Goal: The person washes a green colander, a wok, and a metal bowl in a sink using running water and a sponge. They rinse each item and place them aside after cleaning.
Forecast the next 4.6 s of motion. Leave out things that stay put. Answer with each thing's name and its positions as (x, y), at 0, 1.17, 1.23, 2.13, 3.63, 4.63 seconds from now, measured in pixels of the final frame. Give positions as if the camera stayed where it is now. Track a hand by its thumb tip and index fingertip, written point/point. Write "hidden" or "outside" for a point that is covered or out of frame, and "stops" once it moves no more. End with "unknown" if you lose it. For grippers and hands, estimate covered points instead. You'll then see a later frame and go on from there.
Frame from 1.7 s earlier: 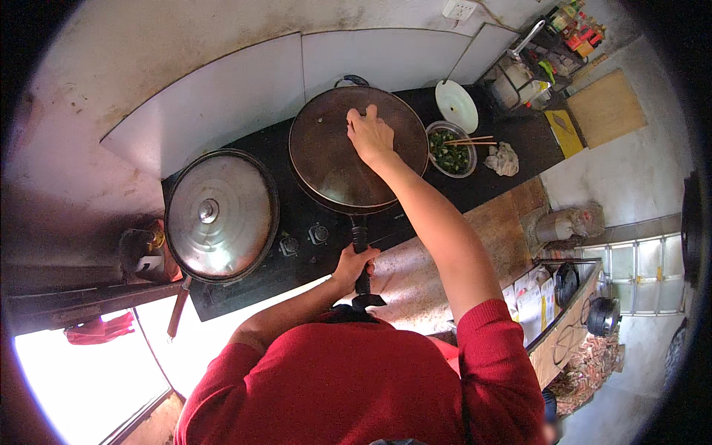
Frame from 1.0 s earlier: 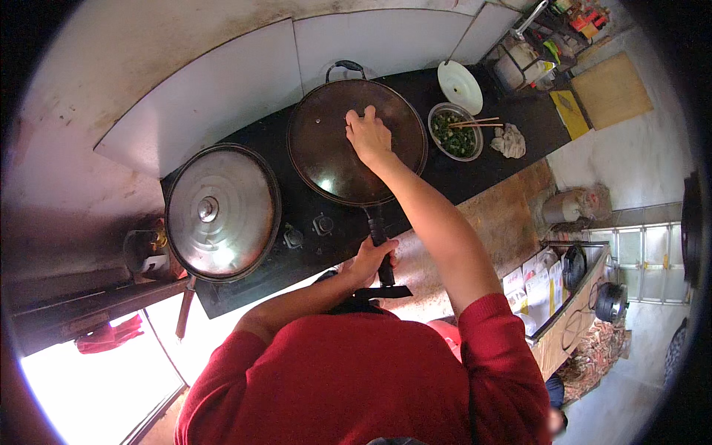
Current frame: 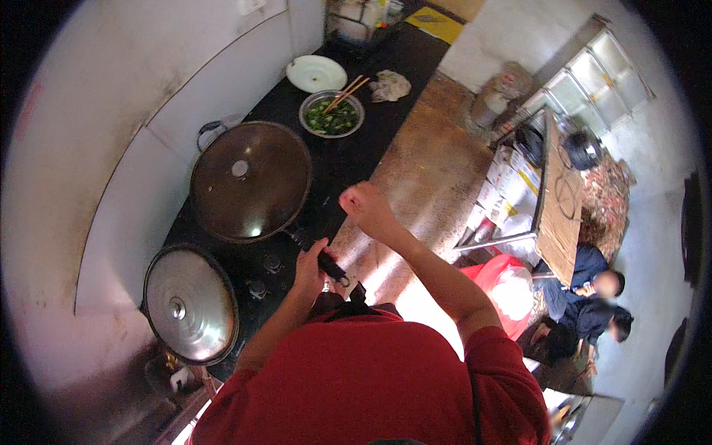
left hand: (324, 240)/(322, 246) (484, 310)/(484, 314) (491, 316)/(490, 320) (514, 333)/(511, 332) (492, 309)/(491, 306) (464, 285)/(462, 284)
right hand: (343, 202)/(349, 201) (486, 360)/(480, 357) (488, 365)/(483, 361) (613, 389)/(621, 380) (419, 392)/(417, 390) (385, 372)/(385, 373)

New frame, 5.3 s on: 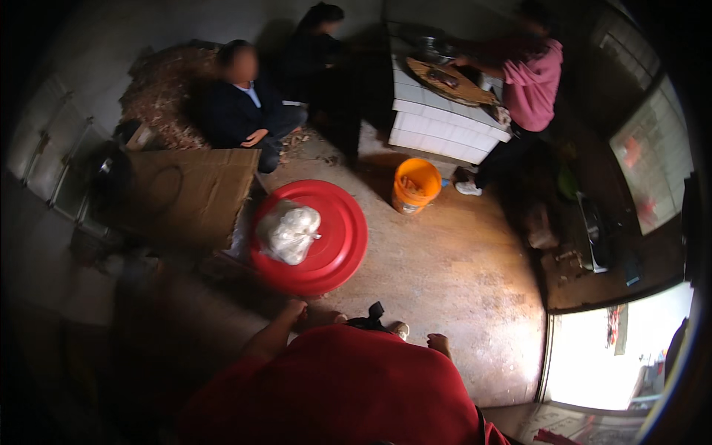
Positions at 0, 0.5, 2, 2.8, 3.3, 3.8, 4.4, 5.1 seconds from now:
left hand: (307, 304)/(306, 308) (305, 304)/(304, 307) (327, 263)/(336, 270) (365, 307)/(368, 311) (393, 311)/(394, 314) (473, 282)/(474, 286) (467, 233)/(490, 232) (425, 240)/(450, 231)
right hand: (428, 336)/(427, 336) (427, 335)/(426, 335) (444, 307)/(441, 305) (449, 358)/(448, 357) (465, 373)/(464, 372) (511, 361)/(509, 360) (540, 314)/(536, 310) (519, 295)/(514, 293)

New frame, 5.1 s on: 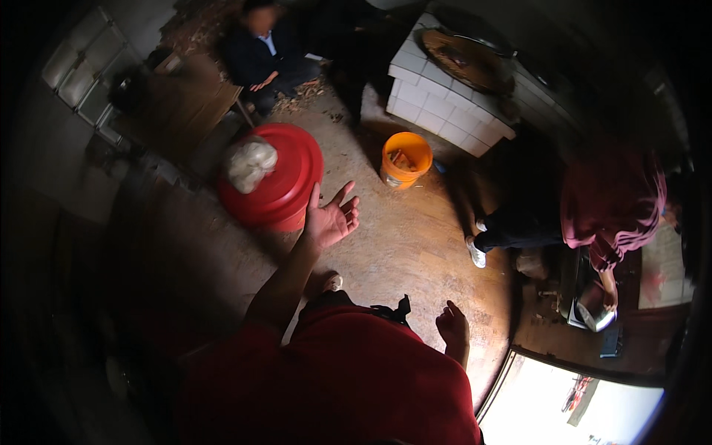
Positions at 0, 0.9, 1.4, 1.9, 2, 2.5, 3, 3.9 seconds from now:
left hand: (320, 184)/(351, 183) (349, 210)/(357, 216) (348, 189)/(362, 198) (310, 236)/(308, 239) (305, 240)/(303, 242) (342, 236)/(339, 239) (350, 262)/(348, 266) (334, 257)/(334, 261)
right hand: (451, 303)/(447, 300) (431, 295)/(428, 291) (430, 299)/(427, 295) (429, 297)/(427, 296) (431, 303)/(430, 301) (437, 315)/(436, 314) (460, 354)/(458, 355) (462, 312)/(461, 319)

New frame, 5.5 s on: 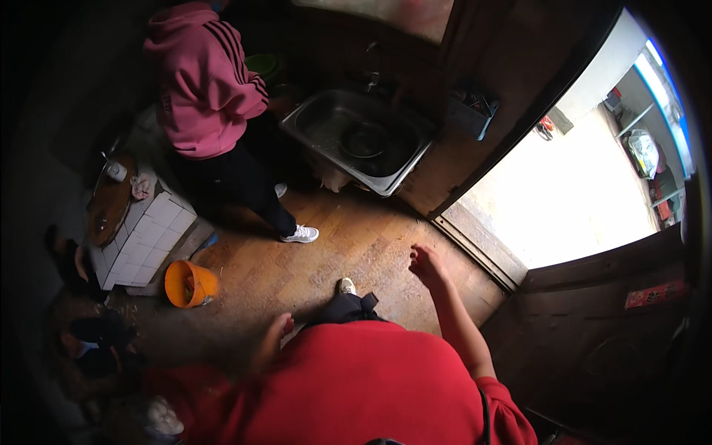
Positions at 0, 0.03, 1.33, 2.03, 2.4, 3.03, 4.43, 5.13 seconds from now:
stainless steel bowl: (363, 140) (363, 140) (352, 152) (363, 129) (362, 137) (353, 131) (356, 129) (357, 125)
metal faucet handle: (372, 80) (372, 80) (372, 80) (372, 80) (372, 80) (361, 91) (360, 95) (362, 86)
left hand: (287, 321)/(289, 324) (290, 311)/(292, 314) (358, 331)/(358, 333) (336, 214)/(339, 218) (351, 159)/(353, 164) (354, 159)/(356, 162) (353, 154)/(359, 157) (352, 147)/(358, 149)
right hand: (413, 247)/(411, 249) (414, 235)/(412, 238) (368, 161)/(366, 164) (371, 157)/(368, 160) (379, 150)/(381, 159) (368, 93)/(371, 88) (375, 137)/(379, 129) (365, 84)/(363, 80)

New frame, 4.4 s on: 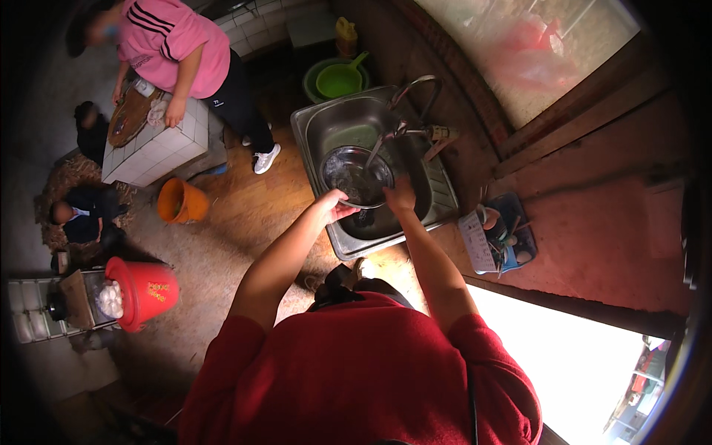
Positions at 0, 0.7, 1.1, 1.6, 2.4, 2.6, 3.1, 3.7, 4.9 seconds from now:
stainless steel bowl: (357, 177) (357, 175) (360, 171) (361, 171) (362, 174) (369, 179) (360, 174) (379, 174) (366, 177)
left hand: (345, 197)/(352, 201) (346, 191)/(352, 195) (348, 191)/(355, 194) (349, 192)/(356, 193) (354, 198)/(360, 198) (356, 197)/(366, 199) (332, 173)/(342, 178) (344, 171)/(351, 177) (346, 191)/(352, 196)
right hand: (385, 187)/(396, 179) (386, 136)/(387, 128) (381, 134)/(387, 123) (385, 128)/(389, 125) (397, 171)/(405, 162) (399, 173)/(407, 163) (389, 185)/(394, 182) (409, 182)/(415, 183) (397, 188)/(394, 186)

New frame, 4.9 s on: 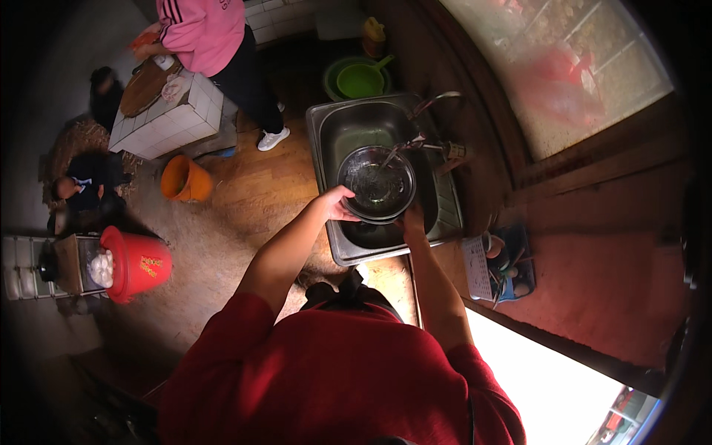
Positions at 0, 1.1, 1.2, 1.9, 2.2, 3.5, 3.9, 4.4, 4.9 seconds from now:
stainless steel bowl: (376, 184) (375, 178) (375, 179) (362, 184) (370, 177) (379, 185) (412, 175) (395, 170) (393, 175)
metal faucet handle: (418, 140) (418, 140) (417, 138) (412, 138) (401, 136) (406, 138) (406, 138) (406, 138) hidden
left hand: (354, 195)/(360, 201) (362, 194)/(364, 193) (361, 194)/(361, 191) (350, 201)/(350, 196) (357, 194)/(360, 192) (350, 185)/(350, 175) (362, 204)/(367, 183) (314, 230)/(303, 205) (263, 312)/(251, 305)
right hand: (406, 199)/(403, 196) (418, 150)/(428, 150) (417, 138)/(434, 132) (414, 143)/(425, 136) (390, 118)/(396, 126) (382, 212)/(396, 201) (421, 180)/(424, 168) (415, 180)/(419, 168) (429, 195)/(434, 177)

